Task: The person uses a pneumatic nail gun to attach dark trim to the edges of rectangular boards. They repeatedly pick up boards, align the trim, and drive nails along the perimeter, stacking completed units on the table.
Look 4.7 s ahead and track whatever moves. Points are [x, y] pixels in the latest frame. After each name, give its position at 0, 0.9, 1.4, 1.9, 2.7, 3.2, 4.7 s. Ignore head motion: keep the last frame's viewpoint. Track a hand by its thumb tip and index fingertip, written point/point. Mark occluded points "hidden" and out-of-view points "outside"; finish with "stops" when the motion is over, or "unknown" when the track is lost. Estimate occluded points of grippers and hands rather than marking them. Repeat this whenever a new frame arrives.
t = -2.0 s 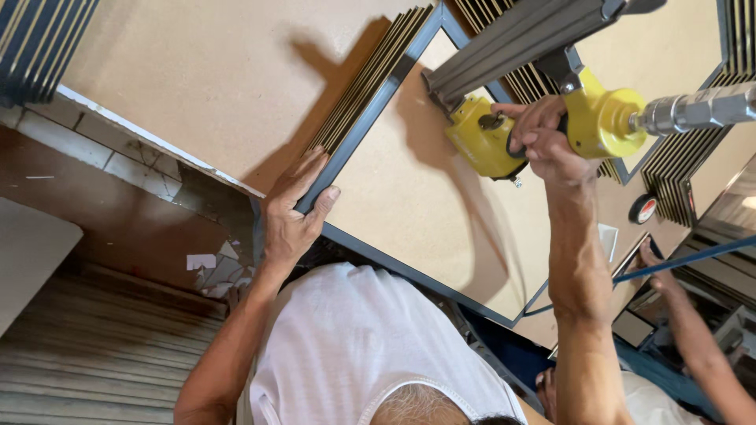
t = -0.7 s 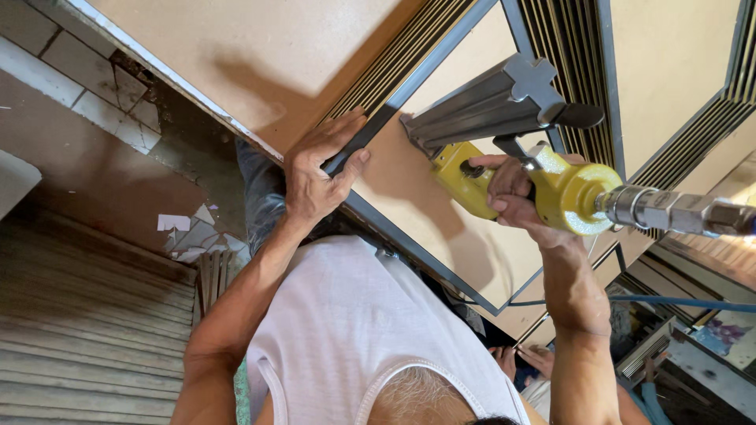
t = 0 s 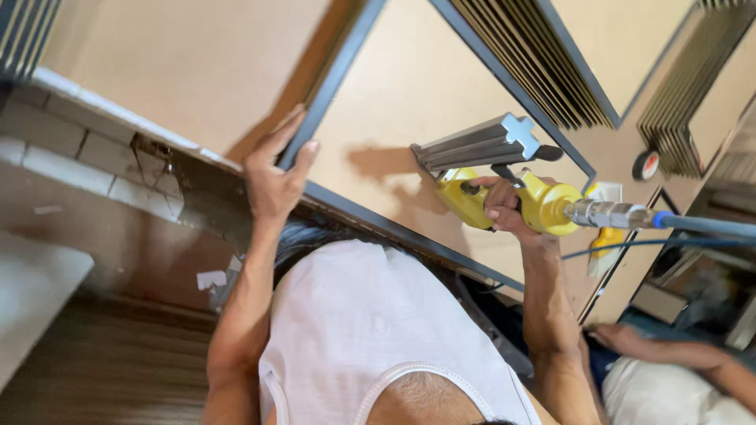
yellow pneumatic nail gun: [502, 183] [542, 239] [545, 233] [528, 226] [577, 125] [557, 117] [546, 267]
dark-trimmed rectangular board: [413, 124] hidden hidden [415, 129] [448, 165] [454, 165] [478, 189]
right hand: [488, 206]/[509, 214] [524, 266]/[528, 251] [524, 259]/[525, 254] [515, 248]/[523, 232] [602, 155]/[597, 155] [639, 179]/[600, 163] [555, 286]/[558, 274]

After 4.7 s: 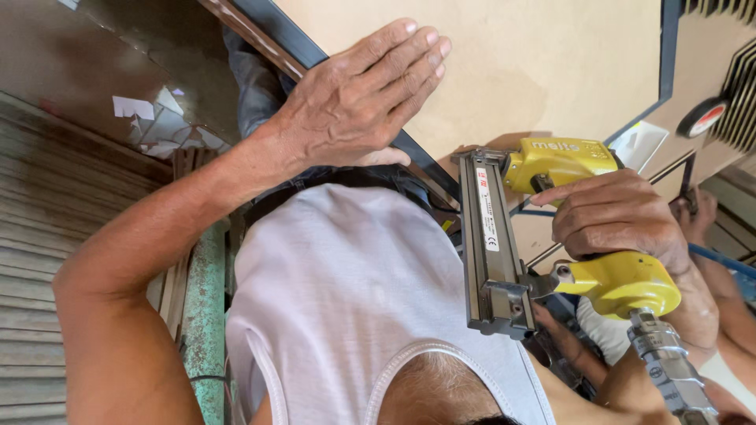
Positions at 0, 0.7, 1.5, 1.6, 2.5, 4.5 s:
yellow pneumatic nail gun: [555, 224] [571, 242] [487, 202] [488, 199] [497, 195] [496, 199]
dark-trimmed rectangular board: [496, 59] [531, 118] outside outside outside hidden
left hand: [406, 121]/[431, 54] [411, 169]/[447, 92] outside outside [392, 76]/[442, 29] unknown
right hand: [558, 260]/[568, 239] [578, 293]/[594, 269] [483, 206]/[485, 205] [480, 200]/[484, 200] [494, 189]/[491, 192] [492, 201]/[491, 201]

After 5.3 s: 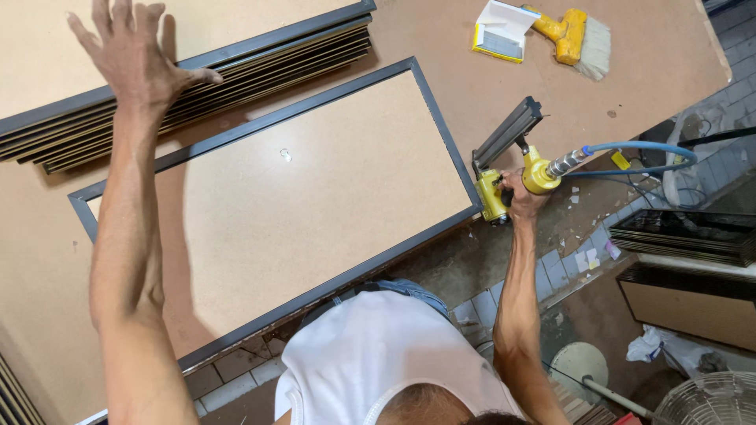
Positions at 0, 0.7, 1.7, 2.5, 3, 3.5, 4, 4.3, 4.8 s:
yellow pneumatic nail gun: [510, 171] [511, 172] [511, 174] [436, 287] [524, 280] [485, 198] [435, 164] [442, 161] [431, 161]
dark-trimmed rectangular board: [154, 29] outside [208, 35] stops
dark-trimmed rectangular board: [289, 213] [289, 213] [324, 192] [323, 195] [287, 199] [289, 201] [300, 194] stops
left hand: [227, 79]/[166, 4] [366, 27]/[381, 8] [375, 121]/[356, 84] [381, 116]/[345, 92] [411, 240]/[415, 171] [396, 254]/[404, 176] [386, 226]/[389, 183] [376, 212]/[385, 180] [378, 216]/[374, 183]
right hand: [511, 172]/[514, 175] [509, 176]/[512, 180] [501, 178]/[511, 165] [434, 302]/[441, 297] [533, 312]/[534, 293] [472, 206]/[487, 190] [396, 180]/[405, 168] [407, 173]/[423, 158] [395, 175]/[411, 159]

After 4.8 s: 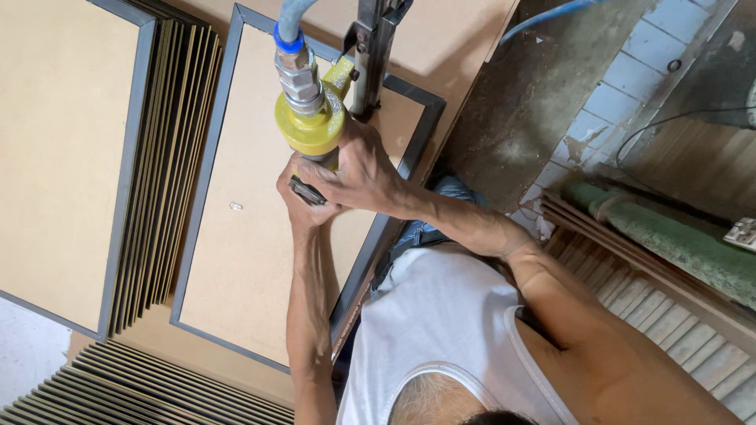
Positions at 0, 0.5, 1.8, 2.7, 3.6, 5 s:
yellow pneumatic nail gun: [325, 112] [278, 103] [303, 112] [281, 82] [252, 164] [235, 222]
dark-trimmed rectangular board: [283, 207] [285, 211] [288, 196] [275, 250] [268, 255] [256, 264]
left hand: [346, 184]/[321, 154] [307, 172]/[291, 150] [278, 208]/[226, 191] [225, 228]/[217, 245] [221, 228]/[205, 234] [246, 267]/[202, 270]
right hand: [300, 164]/[303, 132] [262, 158]/[264, 125] [295, 160]/[279, 132] [301, 99]/[290, 87] [276, 184]/[262, 167] [256, 235]/[245, 226]

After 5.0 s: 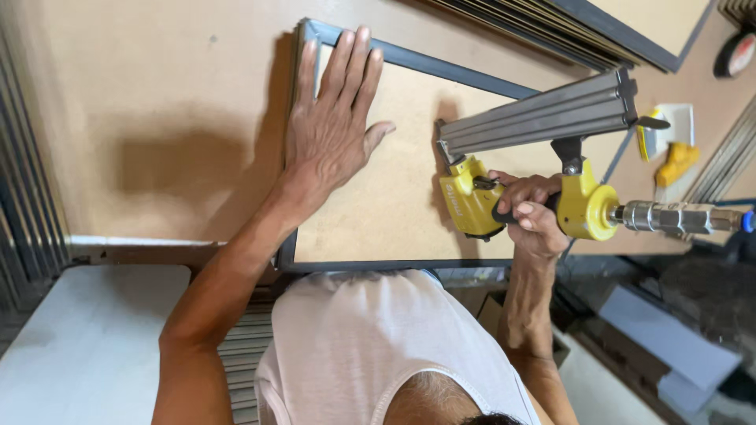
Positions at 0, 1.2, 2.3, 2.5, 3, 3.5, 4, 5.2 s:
yellow pneumatic nail gun: [526, 177] [507, 165] [455, 295] [468, 269] [595, 124] [602, 93] [606, 71] [564, 274]
dark-trimmed rectangular board: [431, 165] [452, 252] [445, 255] [448, 250] [460, 240] [461, 234] [467, 240] [452, 227]
left hand: [395, 131]/[374, 59] [360, 272]/[344, 257] [373, 256]/[356, 245] [372, 255]/[355, 244] [411, 289]/[391, 256] [404, 287]/[384, 248] [414, 297]/[400, 256] [435, 288]/[412, 251]
right hand: [526, 209]/[538, 200] [517, 189]/[529, 185] [466, 326]/[477, 326] [478, 303]/[500, 305] [631, 144]/[639, 150] [608, 109]/[613, 109] [620, 86]/[590, 59] [624, 364]/[615, 316]

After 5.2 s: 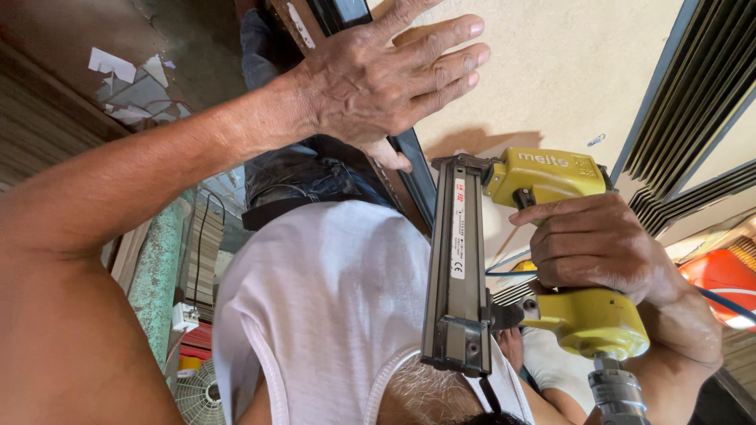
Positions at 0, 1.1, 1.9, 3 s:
yellow pneumatic nail gun: [532, 242] [520, 288] [533, 306] [454, 261]
dark-trimmed rectangular board: [537, 83] [527, 202] [526, 198] [488, 121]
left hand: [403, 160]/[456, 73] [429, 209]/[468, 184] [423, 222]/[465, 180] [581, 119]/[597, 66]
right hand: [525, 354]/[555, 304] [540, 346]/[558, 314] [535, 338]/[537, 323] [451, 259]/[456, 265]

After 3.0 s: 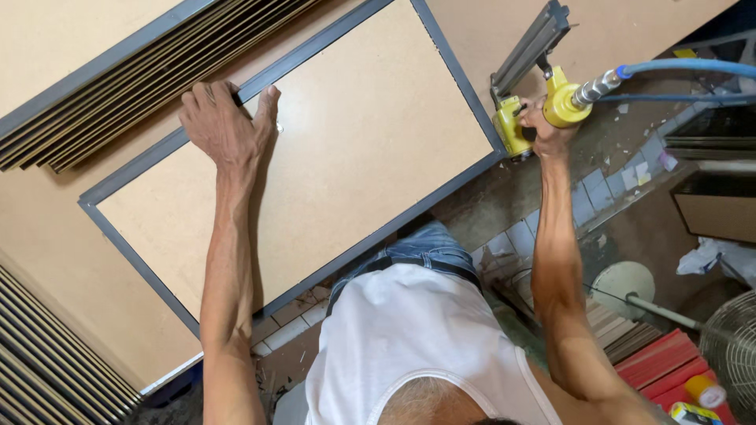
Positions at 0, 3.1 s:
yellow pneumatic nail gun: [534, 100] [533, 80]
dark-trimmed rectangular board: [307, 171] outside
left hand: [282, 82]/[240, 95] outside
right hand: [529, 105]/[542, 96] [523, 90]/[531, 79]

